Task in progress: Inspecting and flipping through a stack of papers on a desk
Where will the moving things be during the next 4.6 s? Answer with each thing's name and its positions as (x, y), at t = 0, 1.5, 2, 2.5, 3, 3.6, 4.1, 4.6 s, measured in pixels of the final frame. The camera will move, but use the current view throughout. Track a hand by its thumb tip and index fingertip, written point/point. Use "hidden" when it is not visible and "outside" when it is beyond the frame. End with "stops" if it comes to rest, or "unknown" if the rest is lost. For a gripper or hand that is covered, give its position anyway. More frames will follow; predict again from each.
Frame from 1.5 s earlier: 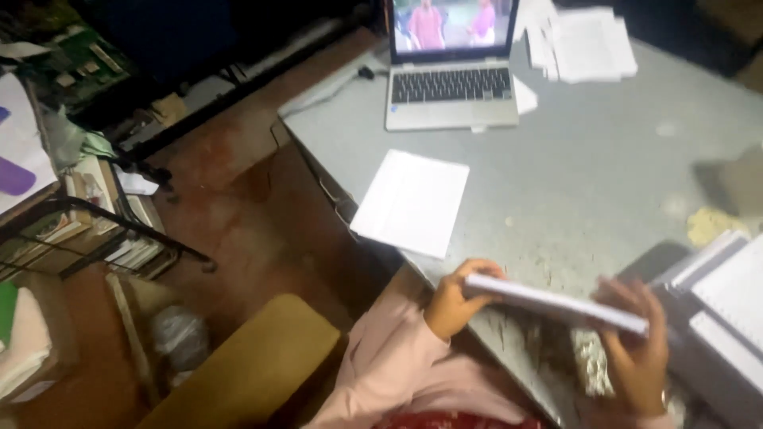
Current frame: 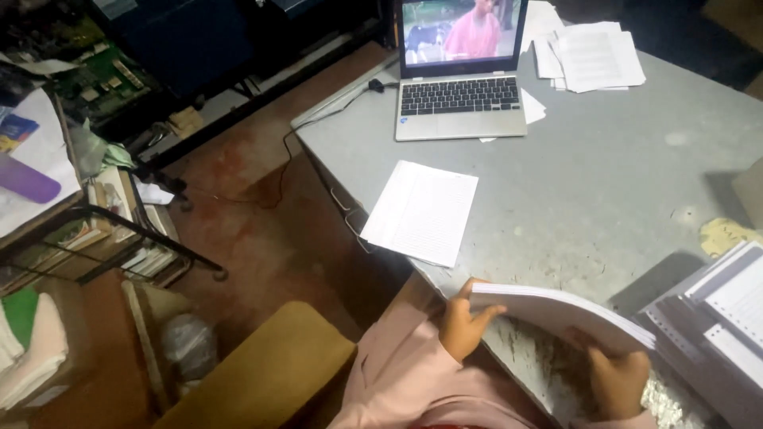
stack of lined punched paper: (563, 319) (565, 324) (555, 317) (528, 285) (523, 347) (540, 304) (565, 316) (556, 320)
left hand: (504, 305)/(492, 291) (510, 314)/(496, 295) (498, 313)/(491, 288) (506, 315)/(501, 301) (489, 342)/(506, 322) (481, 305)/(482, 284) (493, 304)/(487, 277) (496, 310)/(480, 279)
right hand: (583, 336)/(596, 324) (594, 343)/(607, 331) (584, 351)/(587, 344) (537, 331)/(546, 299) (571, 369)/(554, 341) (582, 341)/(593, 321) (590, 344)/(605, 348) (581, 345)/(588, 352)

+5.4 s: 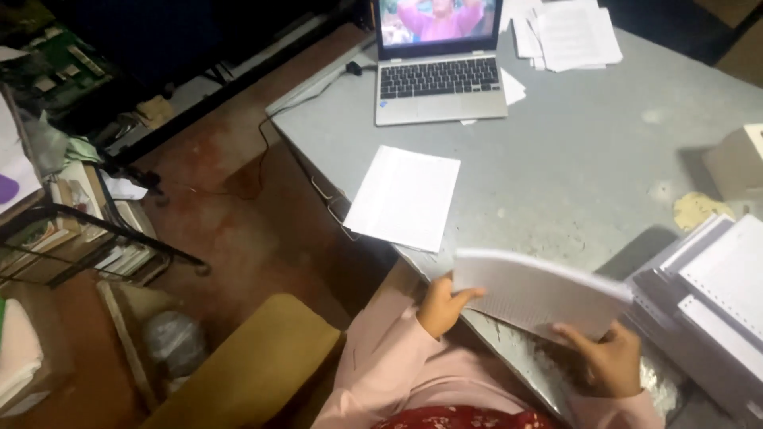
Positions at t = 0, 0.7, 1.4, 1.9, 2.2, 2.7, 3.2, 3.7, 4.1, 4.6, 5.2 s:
stack of lined punched paper: (539, 297) (549, 309) (557, 300) (563, 297) (561, 287) (559, 294) (552, 296) (536, 288) (507, 266) (522, 312) (556, 299)
left hand: (484, 293)/(480, 281) (486, 301)/(474, 240) (515, 297)/(513, 281) (513, 298)/(508, 286) (514, 295)/(507, 285) (512, 299)/(505, 293) (503, 295)/(502, 277) (499, 290)/(499, 279) (489, 283)/(465, 286) (450, 290)/(461, 271) (493, 294)/(475, 269)
right hand: (561, 332)/(574, 322) (571, 320)/(570, 309) (563, 319)/(564, 305) (589, 321)/(637, 293) (555, 310)/(552, 268) (565, 312)/(630, 254) (550, 317)/(554, 302) (534, 318)/(540, 311) (519, 318)/(528, 303) (566, 331)/(560, 308) (569, 325)/(571, 315)

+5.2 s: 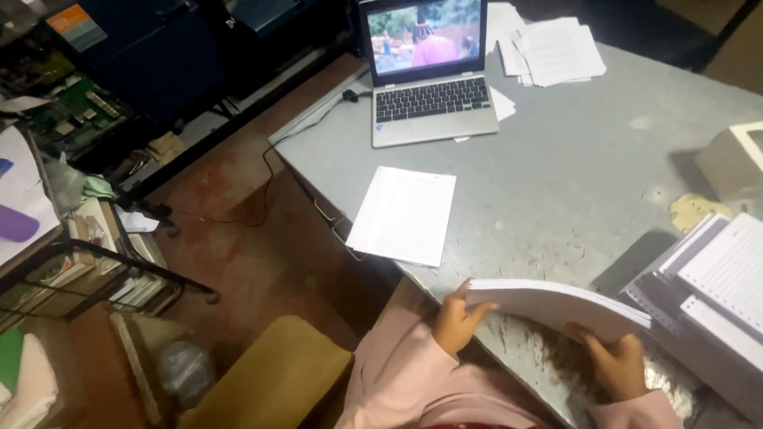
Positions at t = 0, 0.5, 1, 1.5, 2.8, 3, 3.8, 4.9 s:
stack of lined punched paper: (560, 307) (558, 306) (555, 309) (553, 311) (528, 300) (530, 302) (530, 294) (564, 310)
left hand: (496, 306)/(477, 282) (493, 304)/(472, 278) (498, 303)/(489, 291) (498, 308)/(485, 296) (470, 308)/(474, 284) (470, 310)/(474, 286) (479, 310)/(485, 287) (508, 309)/(504, 286)
right hand: (577, 334)/(578, 323) (573, 331)/(581, 318) (580, 328)/(588, 314) (583, 335)/(584, 317) (567, 333)/(574, 305) (567, 335)/(574, 306) (595, 320)/(591, 308) (579, 327)/(579, 316)

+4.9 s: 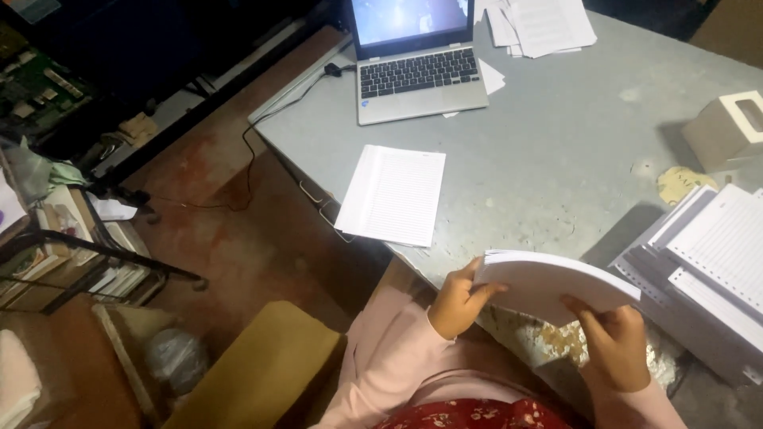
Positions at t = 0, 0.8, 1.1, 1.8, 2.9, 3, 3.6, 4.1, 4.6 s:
stack of lined punched paper: (556, 286) (552, 289) (544, 272) (536, 281) (510, 272) (497, 265) (551, 291) (553, 297) (517, 266)
left hand: (500, 286)/(497, 264) (490, 286)/(497, 271) (496, 288)/(492, 272) (489, 297)/(492, 282) (405, 268)/(442, 253) (449, 285)/(444, 270) (502, 296)/(503, 272) (495, 293)/(498, 282) (496, 299)/(494, 275)
right hand: (569, 302)/(569, 291) (559, 308)/(557, 299) (550, 296)/(561, 298) (549, 301)/(548, 284) (549, 324)/(554, 295) (528, 319)/(536, 293) (551, 311)/(551, 302) (550, 313)/(544, 304) (551, 311)/(541, 279)

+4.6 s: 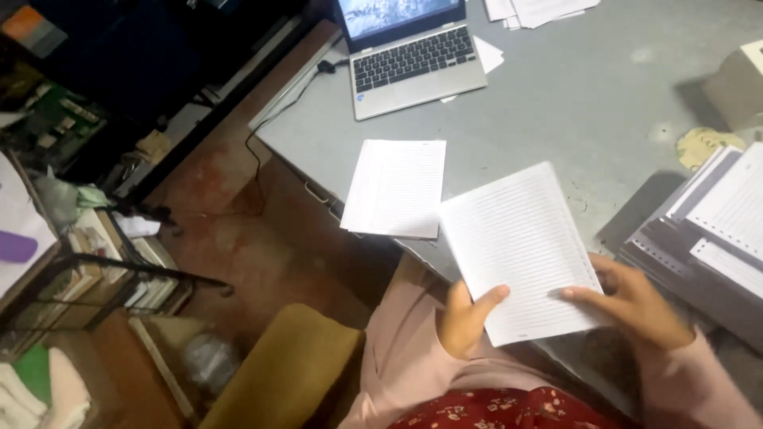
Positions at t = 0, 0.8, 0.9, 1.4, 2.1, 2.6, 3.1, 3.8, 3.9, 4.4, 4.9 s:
stack of lined punched paper: (522, 254) (491, 253) (480, 252) (484, 259) (517, 281) (499, 137) (530, 105) (533, 96) stops
stack of lined punched paper: (395, 188) (395, 188) (395, 188) (395, 188) (395, 188) (395, 188) (395, 188) (411, 186) (411, 185) (436, 240) (429, 250)
left hand: (506, 289)/(504, 264) (482, 283)/(472, 258) (473, 277)/(468, 256) (477, 280)/(472, 262) (438, 278)/(447, 268) (454, 173)/(447, 172) (491, 126)/(489, 130) (395, 197)/(360, 182) (397, 196)/(367, 183) (415, 240)/(387, 214) (404, 264)/(389, 247)
right hand: (567, 295)/(554, 262) (591, 267)/(534, 257) (548, 289)/(522, 265) (527, 286)/(522, 261) (578, 270)/(553, 261) (515, 235)/(507, 251) (509, 234)/(506, 252) (518, 229)/(510, 241) (518, 227)/(509, 242) (487, 237)/(491, 201) (489, 248)/(493, 213)

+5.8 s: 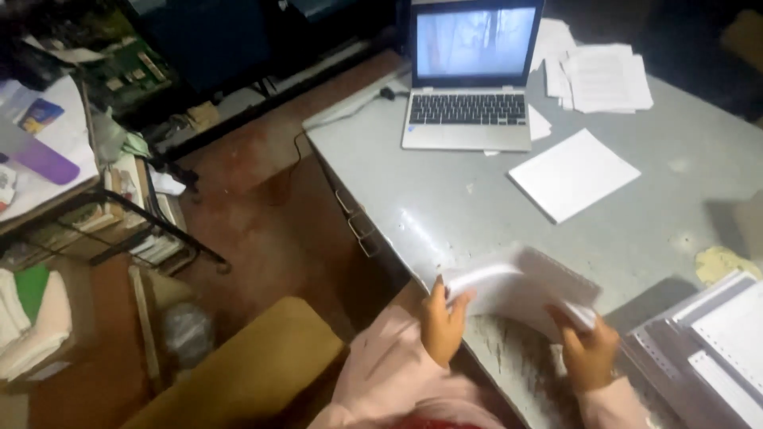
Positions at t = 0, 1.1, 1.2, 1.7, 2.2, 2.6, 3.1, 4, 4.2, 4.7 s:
stack of lined punched paper: (520, 293) (527, 318) (528, 316) (531, 299) (534, 305) (528, 297) (528, 296) (506, 288) (497, 272) (517, 277)
left hand: (470, 290)/(451, 268) (488, 316)/(483, 292) (486, 314)/(482, 292) (491, 304)/(477, 291) (494, 304)/(477, 292) (489, 308)/(469, 290) (489, 298)/(474, 284) (471, 290)/(462, 278) (463, 289)/(451, 264) (467, 297)/(467, 277)
right hand: (555, 312)/(561, 299) (542, 336)/(542, 313) (539, 336)/(540, 308) (541, 320)/(558, 301) (543, 322)/(554, 306) (533, 317)/(546, 302) (550, 318)/(564, 307) (549, 324)/(554, 302) (584, 355)/(556, 293) (587, 373)/(570, 296)

